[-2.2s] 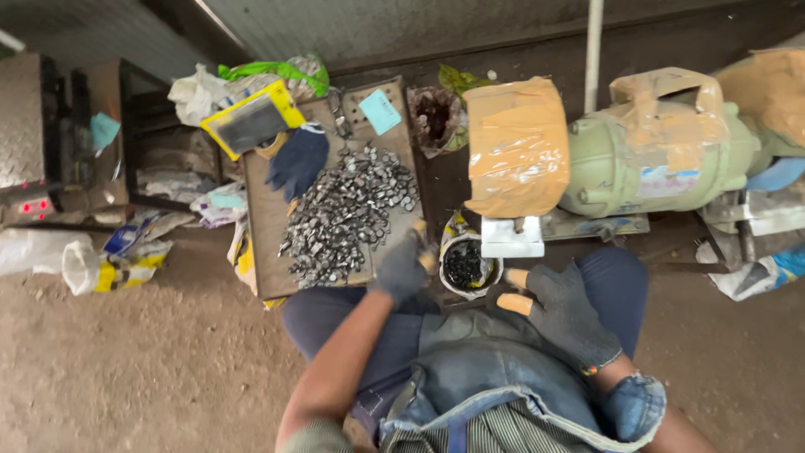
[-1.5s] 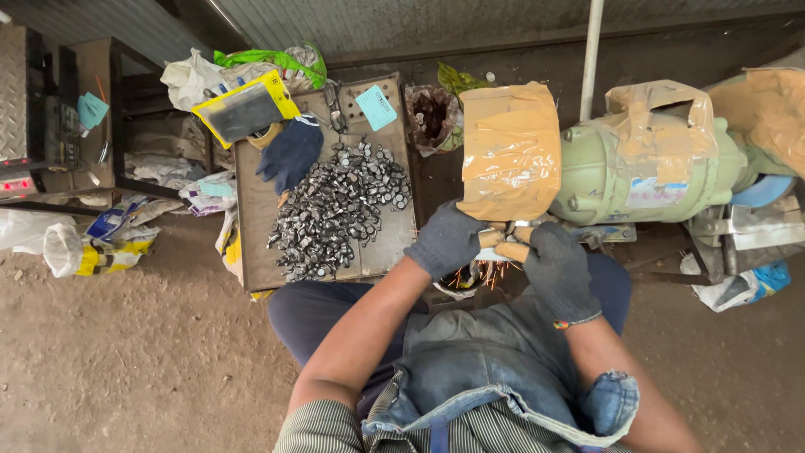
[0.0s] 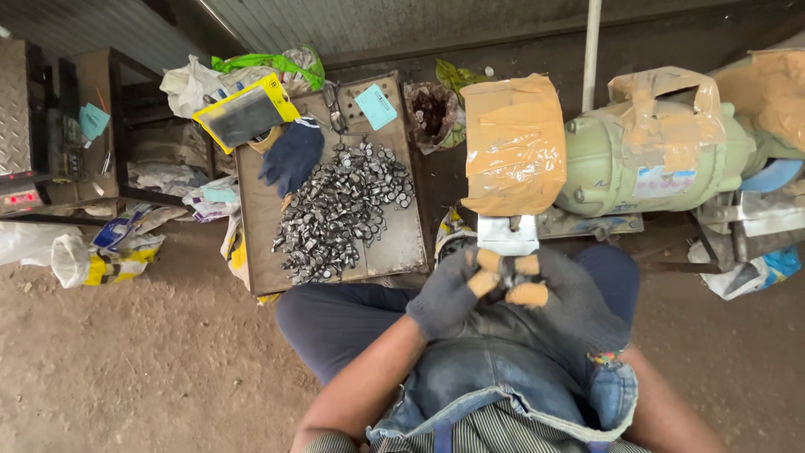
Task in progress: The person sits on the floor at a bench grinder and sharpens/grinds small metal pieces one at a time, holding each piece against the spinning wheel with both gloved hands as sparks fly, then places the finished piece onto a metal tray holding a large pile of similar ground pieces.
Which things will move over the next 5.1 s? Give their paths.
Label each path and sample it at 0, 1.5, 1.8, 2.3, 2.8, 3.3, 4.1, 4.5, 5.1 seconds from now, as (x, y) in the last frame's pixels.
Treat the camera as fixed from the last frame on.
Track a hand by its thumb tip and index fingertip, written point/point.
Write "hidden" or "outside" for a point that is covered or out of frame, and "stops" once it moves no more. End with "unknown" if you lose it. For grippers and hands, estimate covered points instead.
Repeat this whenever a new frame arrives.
small metal piece: hidden hidden (460, 262) (515, 228) (513, 241) hidden hidden hidden hidden
small metal piece: hidden hidden hidden hidden hidden hidden (516, 235) (516, 229) (507, 279)
left hand: (498, 277)/(504, 274) (387, 225)/(396, 207) (453, 248)/(453, 238) (499, 231)/(500, 218) (499, 256)/(500, 241) (384, 237)/(388, 226) (503, 238)/(500, 212) (501, 234)/(503, 217) (484, 290)/(499, 271)
right hand: (509, 290)/(510, 268) (503, 302)/(508, 286) (494, 305)/(505, 268) (512, 245)/(523, 226) (512, 261)/(524, 243) (500, 303)/(506, 287) (513, 253)/(531, 237) (508, 248)/(520, 228) (511, 290)/(518, 270)

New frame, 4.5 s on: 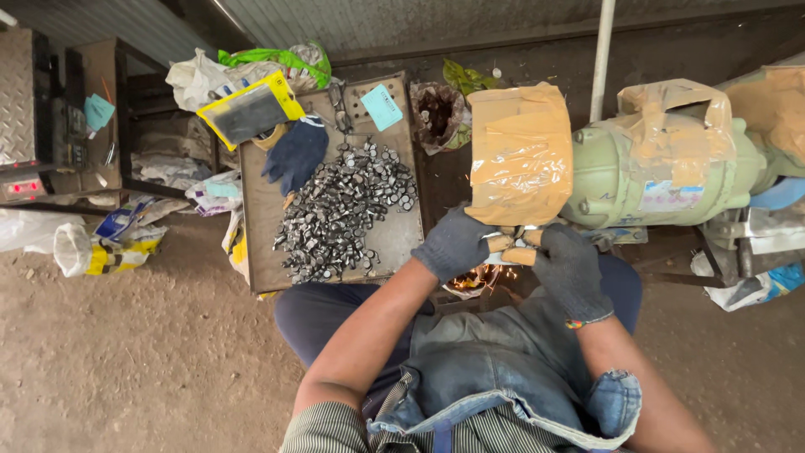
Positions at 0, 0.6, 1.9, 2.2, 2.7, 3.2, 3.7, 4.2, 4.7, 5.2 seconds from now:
small metal piece: (518, 237) (508, 287) hidden hidden hidden hidden hidden hidden hidden hidden
left hand: (504, 241)/(506, 224) (484, 297)/(500, 279) (506, 244)/(505, 231) (505, 247)/(505, 233) (372, 255)/(369, 247) (508, 292)/(525, 265) (506, 248)/(500, 226) (504, 246)/(503, 235) (430, 282)/(438, 263) (479, 278)/(485, 264)
right hand: (510, 256)/(523, 236) (512, 297)/(520, 278) (516, 254)/(526, 236) (514, 249)/(531, 232) (503, 306)/(506, 291) (519, 271)/(512, 254) (519, 260)/(529, 238) (517, 253)/(522, 232) (502, 308)/(510, 291) (506, 304)/(502, 282)

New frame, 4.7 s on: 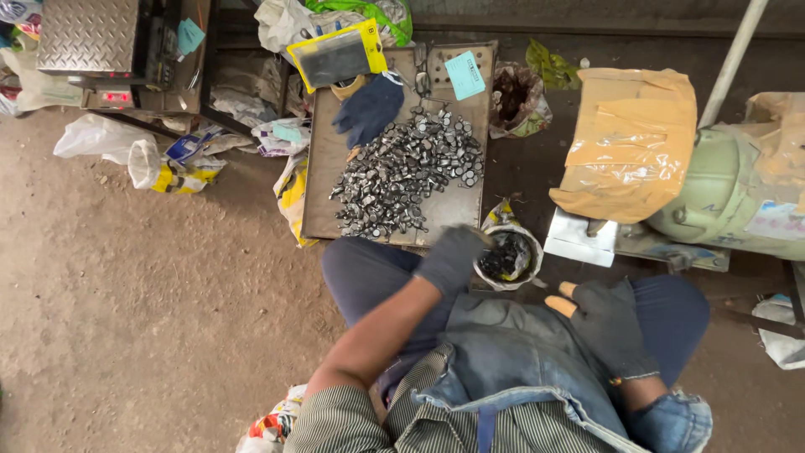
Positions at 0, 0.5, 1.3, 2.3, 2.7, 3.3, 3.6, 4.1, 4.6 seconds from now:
small metal piece: hidden (557, 276) (586, 235) hidden hidden hidden hidden hidden hidden
small metal piece: hidden hidden hidden (557, 282) (593, 235) (582, 252) hidden hidden hidden
small metal piece: hidden hidden hidden hidden hidden hidden hidden (561, 269) (588, 232)
left hand: (480, 263)/(492, 246) (540, 269)/(548, 255) (571, 237)/(569, 225) (541, 270)/(550, 257) (575, 234)/(575, 220) (562, 266)/(561, 248) (454, 233)/(443, 207) (552, 269)/(552, 244) (574, 237)/(576, 224)
right hand: (552, 306)/(563, 290) (562, 301)/(560, 278) (582, 247)/(598, 228) (559, 301)/(572, 275) (582, 249)/(602, 236) (574, 275)/(593, 256) (547, 306)/(556, 291) (553, 302)/(563, 277) (580, 253)/(597, 234)

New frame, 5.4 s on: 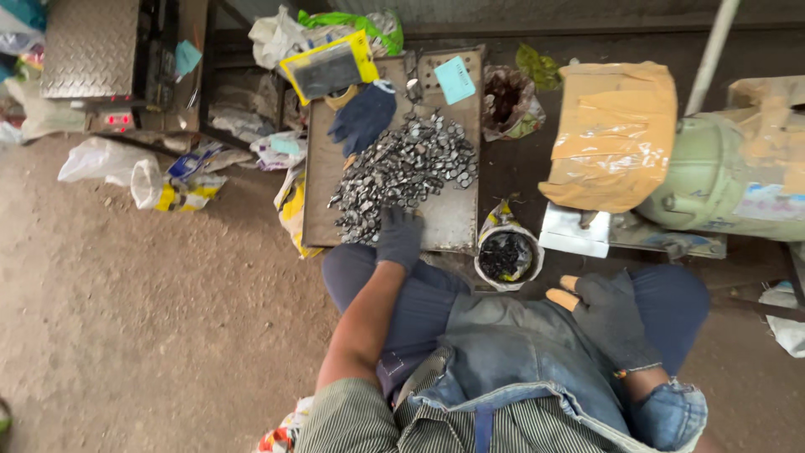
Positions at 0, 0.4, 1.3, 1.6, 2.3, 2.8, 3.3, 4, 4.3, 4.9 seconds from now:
small metal piece: hidden (568, 282) (582, 227) (571, 275) hidden hidden hidden hidden hidden hidden
small metal piece: hidden hidden hidden hidden hidden (449, 235) (559, 266) (578, 229) (576, 261) hidden
left hand: (423, 219)/(424, 198) (560, 288)/(572, 230) (561, 231)/(555, 223) (545, 286)/(560, 269) (422, 219)/(422, 201) (458, 232)/(449, 218) (547, 265)/(550, 247) (555, 230)/(561, 220) (560, 271)/(568, 254) (476, 235)/(489, 218)
right hand: (559, 294)/(565, 282) (557, 296)/(556, 268) (576, 238)/(588, 219) (568, 285)/(584, 268) (549, 290)/(562, 274) (548, 298)/(560, 283) (555, 285)/(571, 259) (572, 240)/(588, 221) (571, 282)/(580, 265) (538, 298)/(554, 270)

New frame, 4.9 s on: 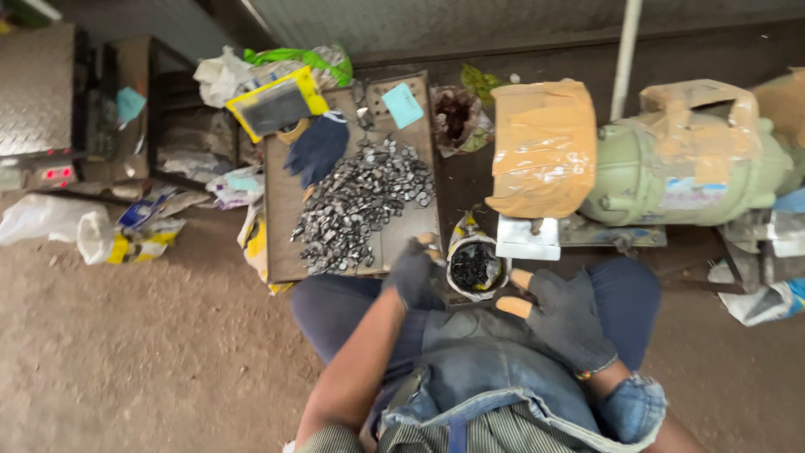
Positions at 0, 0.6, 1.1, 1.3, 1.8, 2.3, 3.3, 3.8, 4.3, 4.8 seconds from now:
pile of small metal pieces: (358, 205) (358, 205) (358, 205) (358, 205) (358, 205) (358, 205) (350, 207) (356, 215) (368, 223) (370, 226)
small metal piece: (434, 249) (528, 240) hidden hidden hidden hidden hidden hidden hidden hidden
small metal piece: hidden hidden hidden hidden (513, 261) (535, 232) hidden hidden hidden hidden
left hand: (438, 251)/(449, 234) (520, 248)/(519, 231) (419, 275)/(417, 261) (380, 250)/(377, 236) (507, 267)/(505, 250) (524, 237)/(524, 224) (426, 157)/(402, 123) (437, 203)/(430, 171) (409, 164)/(389, 136) (405, 181)/(393, 153)
right hand: (502, 306)/(514, 277) (529, 263)/(531, 249) (568, 289)/(569, 276) (549, 307)/(553, 292) (515, 287)/(524, 256) (530, 251)/(545, 234) (677, 178)/(695, 164) (683, 156)/(683, 129) (664, 165)/(673, 135) (649, 169)/(664, 137)

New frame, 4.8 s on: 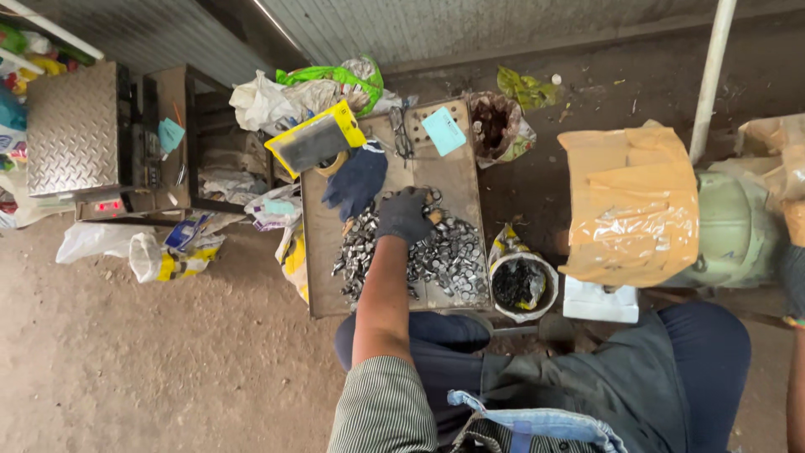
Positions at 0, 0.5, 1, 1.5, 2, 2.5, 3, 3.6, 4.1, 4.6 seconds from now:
small metal piece: hidden hidden hidden (533, 334) (604, 336) (594, 282) (597, 279) hidden hidden hidden
handful of small metal pieces: hidden hidden (416, 245) (530, 363) (520, 355) hidden hidden hidden (509, 338) hidden
left hand: (447, 212)/(434, 182) (452, 240)/(443, 227) (410, 229)/(413, 217) (520, 327)/(533, 330) (515, 319)/(521, 320) (587, 302)/(568, 281) (572, 285)/(574, 270) (580, 334)/(575, 310) (516, 319)/(516, 298) (522, 335)/(523, 328)
right hand: (741, 207)/(761, 170) (722, 208)/(754, 164) (746, 186)/outside (550, 360)/(543, 334) (612, 355)/(599, 331) (608, 294)/(611, 280) (604, 299)/(608, 275) unknown

